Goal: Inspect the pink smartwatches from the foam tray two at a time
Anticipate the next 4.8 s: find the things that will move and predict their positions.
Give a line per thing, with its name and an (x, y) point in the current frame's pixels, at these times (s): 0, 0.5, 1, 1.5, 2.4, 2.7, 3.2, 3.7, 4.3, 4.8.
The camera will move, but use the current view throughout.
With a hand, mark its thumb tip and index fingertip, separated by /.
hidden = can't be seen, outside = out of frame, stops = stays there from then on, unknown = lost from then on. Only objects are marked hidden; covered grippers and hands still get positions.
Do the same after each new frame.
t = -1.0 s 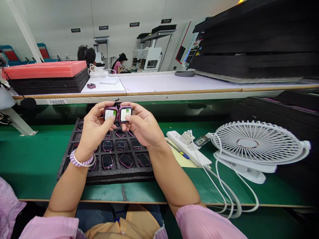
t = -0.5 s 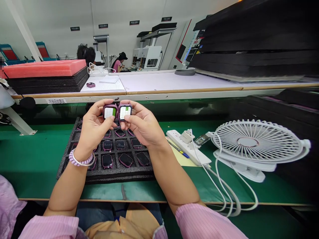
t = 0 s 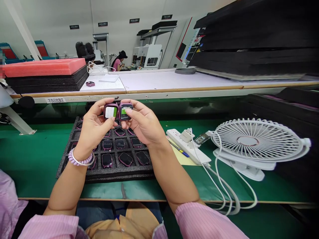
left hand: (118, 118)/(114, 101) (119, 121)/(115, 99) (117, 121)/(114, 99) (117, 112)/(112, 104) (116, 117)/(113, 98) (118, 113)/(113, 103) (113, 117)/(112, 96) (110, 108)/(113, 102) (104, 110)/(109, 99) (103, 109)/(109, 97)
right hand: (124, 110)/(121, 102) (123, 112)/(122, 102) (123, 117)/(122, 101) (124, 108)/(120, 103) (122, 116)/(121, 101) (122, 112)/(120, 104) (119, 120)/(120, 102) (129, 102)/(120, 107) (117, 122)/(119, 106) (126, 104)/(120, 109)

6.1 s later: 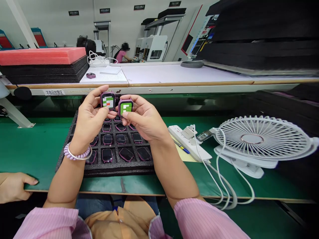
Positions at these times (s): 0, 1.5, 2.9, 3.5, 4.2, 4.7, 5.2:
pink smartwatch: (108, 102) (108, 107) (79, 129) stops
pink smartwatch: (126, 108) (129, 109) (93, 129) (93, 129) (93, 129) (93, 129) hidden
pink smartwatch: (107, 139) (107, 139) (107, 139) (107, 139) (107, 139) (109, 130) (109, 125)
pink smartwatch: (121, 138) (121, 138) hidden hidden hidden hidden (120, 124)
left hand: (107, 109)/(109, 87) (110, 103)/(111, 96) (170, 183)/(167, 173) (156, 176)/(160, 174) (149, 135)/(150, 128) (142, 126)/(146, 114) (111, 128)/(107, 125)
right hand: (119, 114)/(120, 99) (126, 102)/(122, 100) (99, 119)/(98, 112) (108, 112)/(110, 107) (111, 109)/(111, 98) (119, 111)/(117, 107) (118, 127)/(120, 124)

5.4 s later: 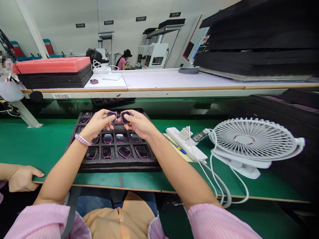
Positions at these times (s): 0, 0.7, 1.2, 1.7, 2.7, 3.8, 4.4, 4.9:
pink smartwatch: (126, 117) (119, 116) (123, 122) (122, 122) (123, 122) (122, 123) (125, 122) (125, 123)
left hand: (115, 117)/(113, 116) (112, 122)/(110, 114) (115, 125)/(115, 115) (116, 123)/(115, 114) (115, 123)/(114, 113) (117, 123)/(114, 113) (114, 120)/(111, 112) (116, 123)/(114, 116)
right hand: (120, 115)/(121, 115) (118, 117)/(115, 111) (124, 122)/(120, 113) (123, 122)/(119, 114) (124, 121)/(120, 113) (124, 122)/(118, 114) (124, 122)/(122, 116) (124, 126)/(121, 117)

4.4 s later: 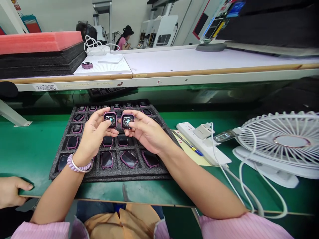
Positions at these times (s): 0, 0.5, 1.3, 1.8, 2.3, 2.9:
pink smartwatch: (110, 119) (113, 122) (114, 123) stops
left hand: (113, 121)/(109, 108) (115, 125)/(112, 114) (117, 126)/(114, 115) (115, 121)/(115, 114) (116, 125)/(117, 115) (119, 126)/(116, 114)

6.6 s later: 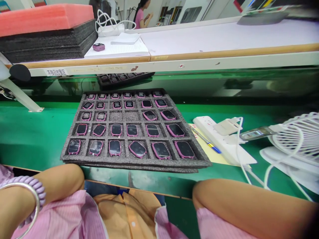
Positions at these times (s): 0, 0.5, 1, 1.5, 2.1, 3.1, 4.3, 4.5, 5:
pink smartwatch: hidden hidden hidden (126, 84) (133, 87) (129, 87) hidden hidden (109, 70)
pink smartwatch: hidden hidden hidden (157, 86) (162, 87) (163, 86) hidden hidden (152, 66)

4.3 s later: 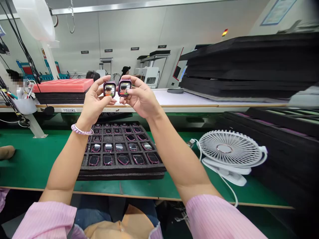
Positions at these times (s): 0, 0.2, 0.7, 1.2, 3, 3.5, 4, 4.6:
pink smartwatch: (110, 90) (107, 89) (110, 114) (110, 123) hidden hidden (98, 130) (110, 139)
pink smartwatch: (125, 88) (123, 88) (123, 114) (122, 122) hidden hidden (137, 130) (122, 137)
left hand: (118, 96)/(111, 78) (117, 95)/(108, 77) (119, 120)/(112, 104) (115, 127)/(111, 116) unknown
right hand: (123, 87)/(120, 79) (120, 94)/(118, 78) (124, 122)/(121, 105) (121, 128)/(119, 115) unknown

